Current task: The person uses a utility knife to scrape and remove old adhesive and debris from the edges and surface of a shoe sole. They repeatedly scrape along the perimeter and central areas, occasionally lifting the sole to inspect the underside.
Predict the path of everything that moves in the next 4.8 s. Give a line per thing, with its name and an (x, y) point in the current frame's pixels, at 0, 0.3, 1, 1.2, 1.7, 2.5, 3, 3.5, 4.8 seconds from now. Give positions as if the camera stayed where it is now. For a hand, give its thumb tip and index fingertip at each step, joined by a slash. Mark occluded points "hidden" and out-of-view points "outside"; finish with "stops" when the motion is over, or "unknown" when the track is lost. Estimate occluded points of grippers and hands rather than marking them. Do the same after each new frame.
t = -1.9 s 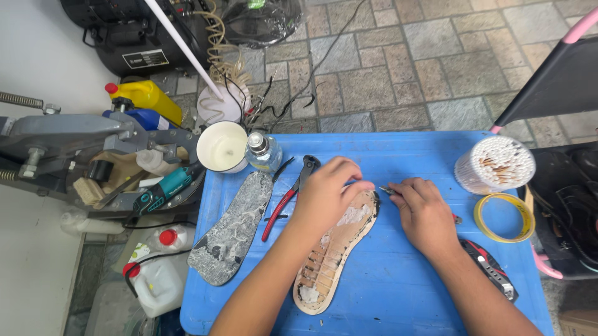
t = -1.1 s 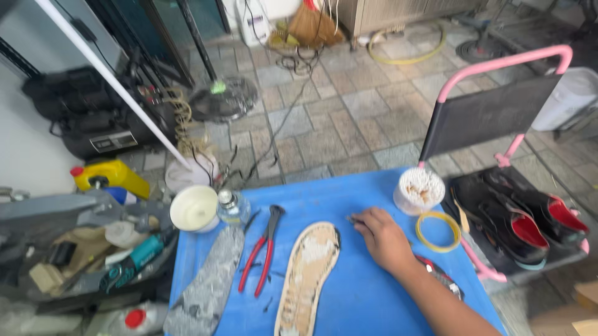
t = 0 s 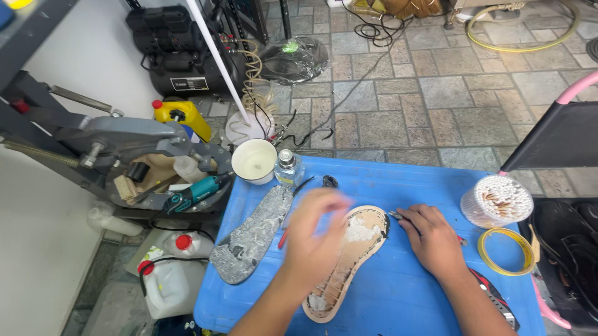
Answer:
beige shoe sole: (344, 261) (347, 268) (354, 268) stops
slim gray and red utility knife: (426, 228) (430, 224) (434, 232) (435, 234) (436, 236) (436, 227) (435, 227) (436, 234) (434, 229)
left hand: (349, 205)/(351, 196) (382, 224)/(387, 214) (388, 214)/(389, 212) stops

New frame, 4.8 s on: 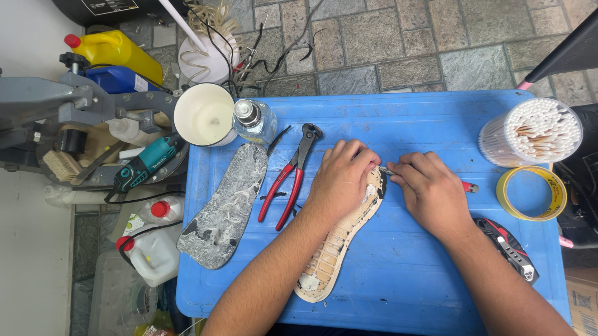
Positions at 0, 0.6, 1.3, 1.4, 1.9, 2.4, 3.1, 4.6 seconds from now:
left hand: (375, 164)/(376, 163) (371, 163)/(376, 162) (371, 163)/(379, 161) (370, 168)/(382, 163) (377, 175)/(377, 171) (377, 176)/(380, 167) (371, 183)/(381, 175) (378, 167)/(378, 154)

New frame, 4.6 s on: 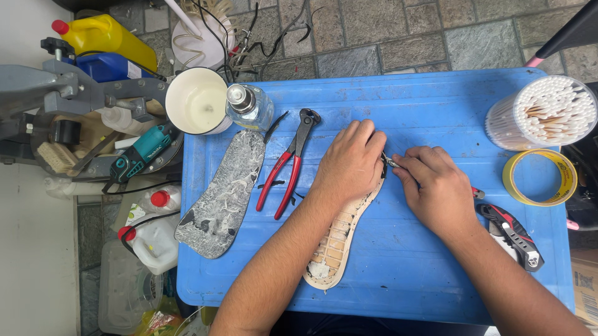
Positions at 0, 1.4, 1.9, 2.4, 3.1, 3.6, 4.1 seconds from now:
beige shoe sole: (344, 216) (344, 215) (344, 215) (344, 215) (341, 220) (356, 216) (355, 215)
left hand: (378, 159)/(378, 145) (377, 159)/(370, 158) (375, 162)/(370, 160) (375, 162)/(370, 161) (383, 169)/(380, 162) (382, 156)/(377, 152) (380, 155)/(378, 151)

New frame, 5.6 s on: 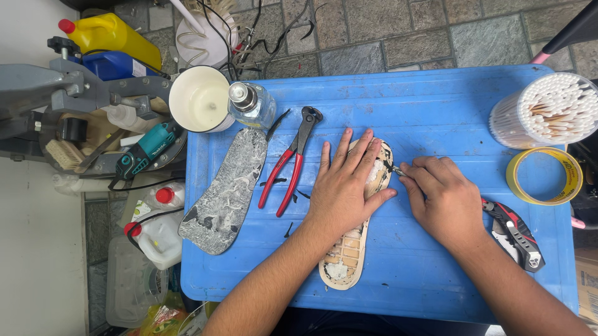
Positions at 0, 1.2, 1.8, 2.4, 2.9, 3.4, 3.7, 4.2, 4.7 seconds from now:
beige shoe sole: (355, 213) (369, 204) (368, 206) (369, 205) (367, 206) (361, 207) (361, 207) (371, 211) (344, 208)
slim gray and red utility knife: (439, 187) (450, 174) (453, 163) (451, 167) (439, 168) (428, 176) (410, 188) (342, 262) (342, 262)
left hand: (396, 195)/(376, 141) (393, 165)/(384, 125) (394, 150)/(391, 148) (381, 148)/(383, 143) (375, 159)/(372, 142) (296, 170)/(292, 156) (228, 199)/(205, 183) (202, 206)/(194, 192) (151, 184)/(116, 168)
right hand: (404, 178)/(404, 168) (412, 162)/(417, 153) (409, 159)/(411, 147) (408, 164)/(410, 153) (414, 162)/(414, 144) (430, 153)/(429, 140) (422, 161)/(418, 142) (366, 214)/(368, 184) (344, 271)/(339, 243)

